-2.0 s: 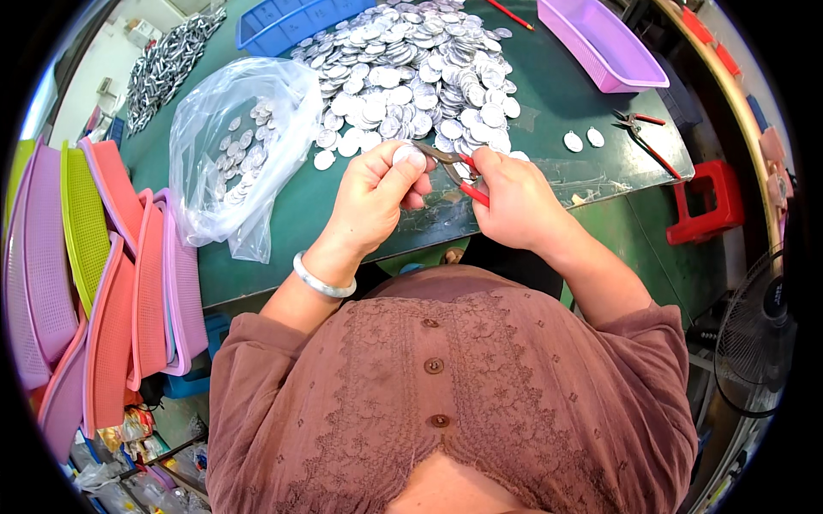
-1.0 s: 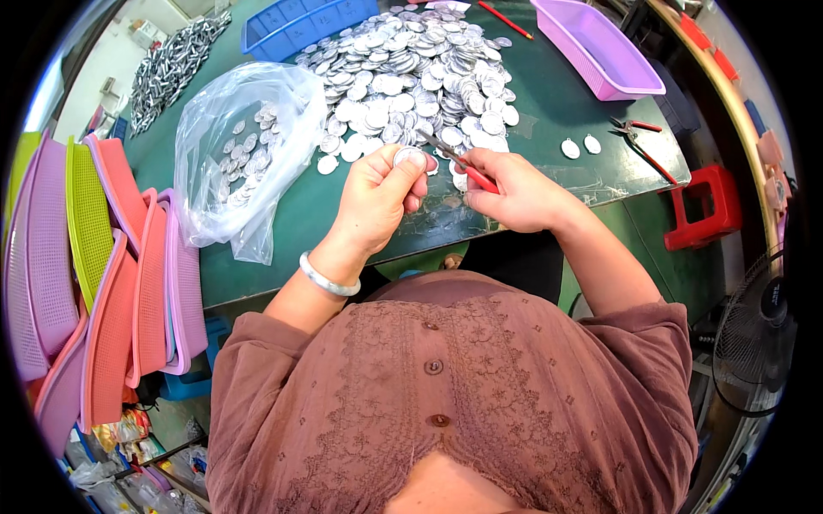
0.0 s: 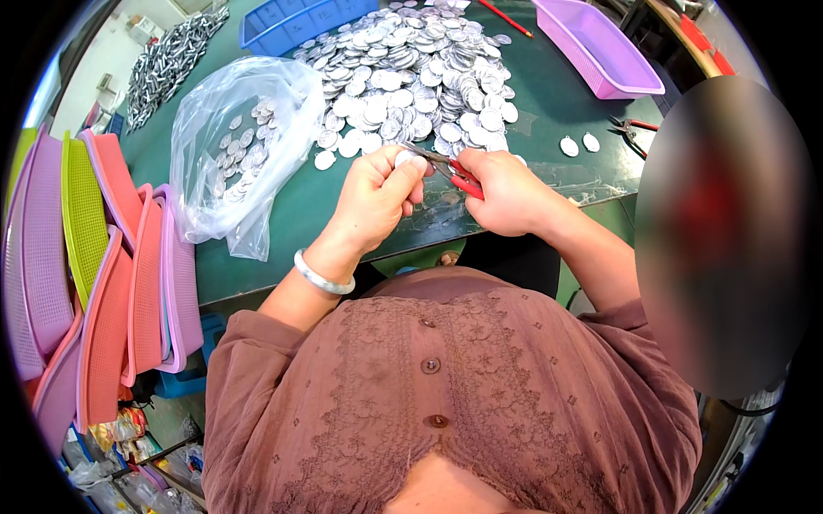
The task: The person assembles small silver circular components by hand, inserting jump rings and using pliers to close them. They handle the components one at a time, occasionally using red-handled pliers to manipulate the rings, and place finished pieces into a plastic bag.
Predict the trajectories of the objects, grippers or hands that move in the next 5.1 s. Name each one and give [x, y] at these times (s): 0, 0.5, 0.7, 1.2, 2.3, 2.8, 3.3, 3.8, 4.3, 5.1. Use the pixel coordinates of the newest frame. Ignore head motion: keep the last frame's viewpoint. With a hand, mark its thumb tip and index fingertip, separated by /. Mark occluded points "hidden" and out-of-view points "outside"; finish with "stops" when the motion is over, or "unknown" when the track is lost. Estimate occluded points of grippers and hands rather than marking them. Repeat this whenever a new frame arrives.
red-handled pliers: [451, 168] [455, 170] [444, 163] [572, 130] [628, 137] stops
red-handled long-nose pliers: [630, 131] [630, 131] [630, 131] [630, 131] [637, 129] [651, 141] [655, 151] [621, 124] [524, 136] [525, 131]
silver round pendant: [410, 161] [413, 164] [398, 156] [429, 150] [454, 158] [457, 158] [450, 160] [450, 140] [517, 140] [501, 155]
left hand: [421, 160]/[431, 175] [423, 163]/[431, 177] [412, 157]/[421, 166] [435, 150]/[446, 157] [461, 160]/[470, 167] [467, 159]/[476, 166] [458, 163]/[465, 169] [458, 140]/[473, 143] [527, 145]/[536, 152] [511, 163]/[515, 168]
right hand: [473, 194]/[471, 177] [475, 198]/[469, 185] [460, 192]/[458, 175] [551, 152]/[566, 126] [644, 168]/[648, 121] [654, 173]/[657, 132] [672, 185]/[662, 133] [621, 170]/[603, 146] [502, 161]/[500, 166] [537, 161]/[526, 183]

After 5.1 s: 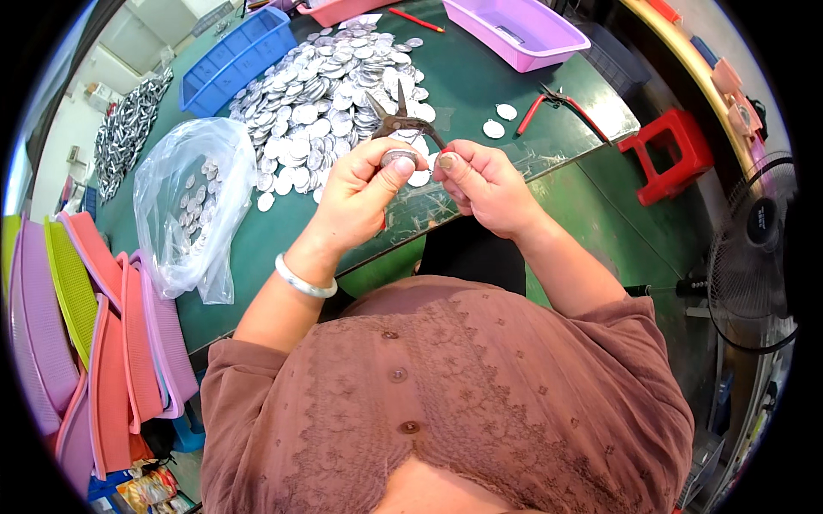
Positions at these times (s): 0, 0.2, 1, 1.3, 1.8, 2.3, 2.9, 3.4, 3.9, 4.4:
red-handled long-nose pliers: [403, 131] [398, 132] [386, 132] [381, 125] [370, 146] [381, 134] [403, 149] [397, 154] [395, 134] [383, 117]
silver round pendant: [400, 159] [403, 170] [397, 176] [399, 169] [391, 185] [394, 167] [412, 186] [402, 196] [395, 186] [359, 185]
left hand: [410, 164]/[420, 168] [416, 173]/[421, 173] [407, 179]/[402, 187] [406, 167]/[402, 176] [398, 186]/[391, 196] [400, 171]/[393, 180] [417, 190]/[409, 197] [412, 197]/[401, 207] [402, 184]/[406, 199] [361, 176]/[380, 188]
right hand: [443, 154]/[439, 179] [440, 159]/[436, 181] [433, 161]/[439, 187] [419, 142]/[430, 159] [412, 170]/[430, 194] [407, 153]/[410, 168] [419, 167]/[412, 171] [415, 181]/[431, 202] [419, 172]/[426, 182] [429, 168]/[383, 144]

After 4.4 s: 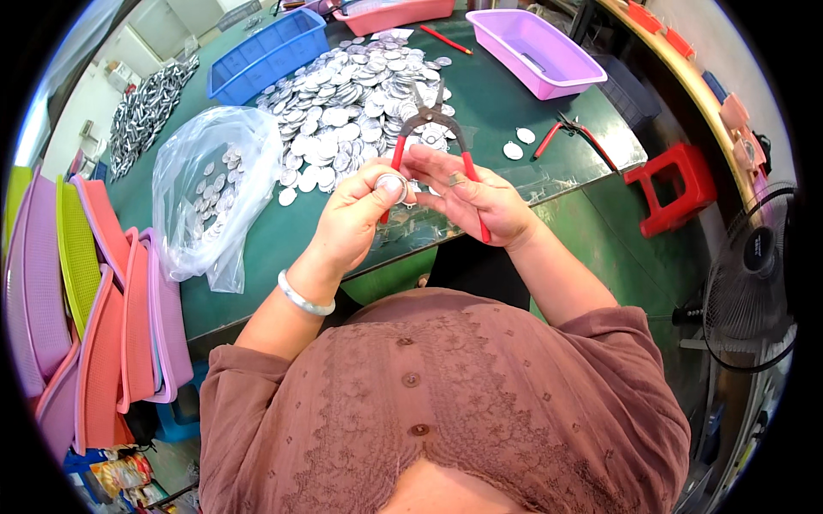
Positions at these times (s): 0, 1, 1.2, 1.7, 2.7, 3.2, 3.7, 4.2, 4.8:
red-handled long-nose pliers: [431, 123] [394, 178] [393, 178] [395, 182] [404, 198] [399, 177] [387, 176] [393, 181] [403, 195]
silver round pendant: [391, 186] [335, 179] [334, 181] [339, 184] [349, 191] [340, 181] [344, 185] [346, 189] [351, 194]
left hand: [395, 178]/[410, 192] [344, 174]/[359, 181] [344, 177]/[357, 184] [348, 180]/[363, 190] [358, 189]/[371, 198] [350, 177]/[364, 186] [353, 180]/[364, 190] [355, 184]/[372, 192] [362, 195]/[374, 203]
right hand: [459, 178]/[415, 151] [423, 216]/[410, 164] [422, 215]/[409, 165] [427, 216]/[418, 179] [428, 229]/[416, 213] [422, 215]/[413, 173] [424, 212]/[413, 170] [430, 211]/[421, 179] [431, 223]/[420, 209]

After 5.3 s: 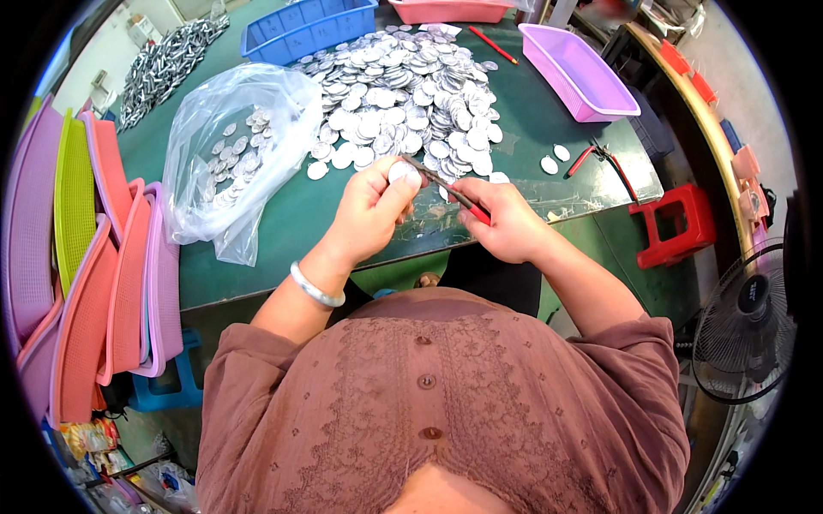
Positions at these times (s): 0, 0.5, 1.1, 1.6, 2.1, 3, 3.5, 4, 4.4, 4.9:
red-handled long-nose pliers: [446, 186] [451, 188] [447, 178] [444, 179] [446, 194] [446, 183] [528, 166] [639, 162] [632, 161] [629, 156]
silver round pendant: [403, 175] [407, 178] [406, 171] [406, 172] [412, 184] [397, 174] [406, 187] [435, 173] [388, 79] hidden
left hand: [415, 177]/[423, 189] [411, 175]/[417, 201] [411, 171]/[418, 191] [413, 170]/[414, 194] [417, 184]/[420, 204] [401, 173]/[406, 192] [408, 189]/[417, 202] [437, 176]/[446, 179] [387, 80]/[395, 78] [313, 3]/[309, 10]
right hand: [466, 219]/[454, 200] [468, 221]/[459, 202] [465, 219]/[453, 200] [463, 219]/[457, 204] [459, 240]/[447, 233] [460, 225]/[456, 208] [529, 192]/[534, 162] [626, 163]/[645, 168] [635, 160]/[649, 156] [605, 167]/[608, 149]

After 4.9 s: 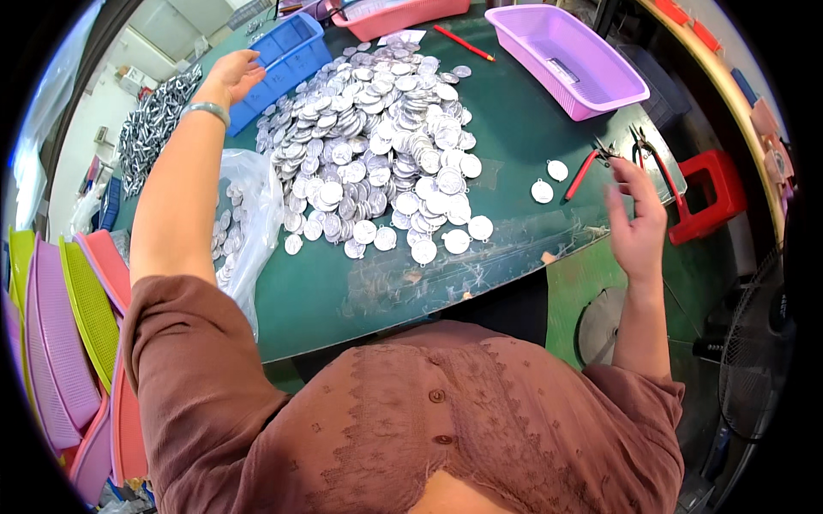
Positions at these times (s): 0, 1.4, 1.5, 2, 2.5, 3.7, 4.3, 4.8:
silver round pendant: hidden [423, 170] [396, 191] [347, 221] [315, 230] hidden [303, 239] hidden
silver round pendant: hidden hidden hidden hidden hidden [336, 206] [332, 207] [307, 232]
left hand: [255, 53]/[257, 58] [355, 235]/[371, 224] [354, 229]/[368, 218] [332, 220]/[338, 221] [296, 217]/[323, 202] [316, 214]/[323, 210] [298, 206]/[316, 207] [307, 215]/[310, 211]
right hand: [609, 187]/[612, 163] [426, 168]/[423, 165] [402, 183]/[398, 183] [378, 197]/[374, 184] [375, 216]/[366, 194] [346, 210]/[353, 203] [341, 204]/[343, 208] [372, 236]/[369, 221]

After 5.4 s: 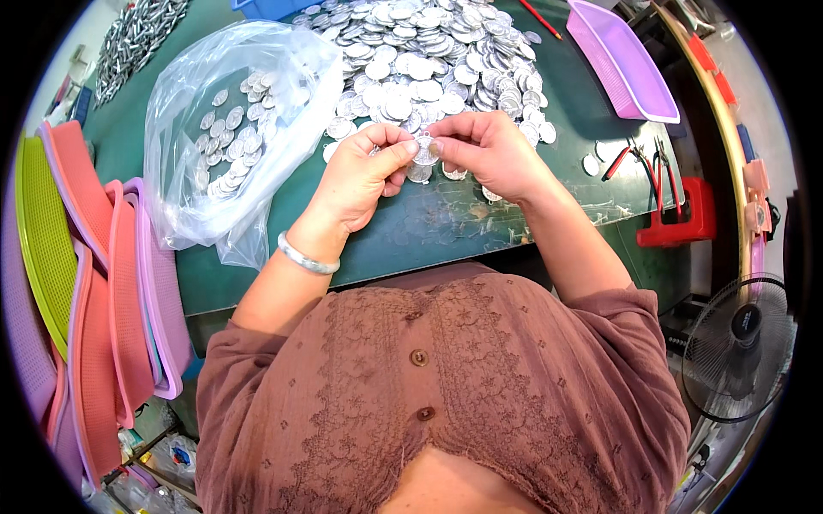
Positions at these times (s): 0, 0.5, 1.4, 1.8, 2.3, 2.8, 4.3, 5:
silver round pendant: [424, 149] [406, 145] [385, 177] hidden hidden hidden hidden hidden
silver round pendant: hidden [453, 167] [419, 148] [416, 151] [378, 157] [389, 150] [375, 174] hidden
silver round pendant: hidden [420, 171] [420, 171] [420, 171] [420, 171] [425, 164] [388, 152] [387, 164]
left hand: [412, 145]/[411, 143] [398, 142]/[399, 136] [401, 139]/[417, 147] [398, 146]/[402, 146] [382, 140]/[385, 143] [390, 144]/[401, 134] [380, 141]/[387, 134] [391, 154]/[394, 141]
right hand: [440, 142]/[430, 138] [462, 183]/[473, 171] [437, 159]/[433, 152] [436, 152]/[424, 159] [427, 179]/[439, 165] [439, 173]/[448, 172] [442, 148]/[444, 123] [445, 133]/[446, 122]

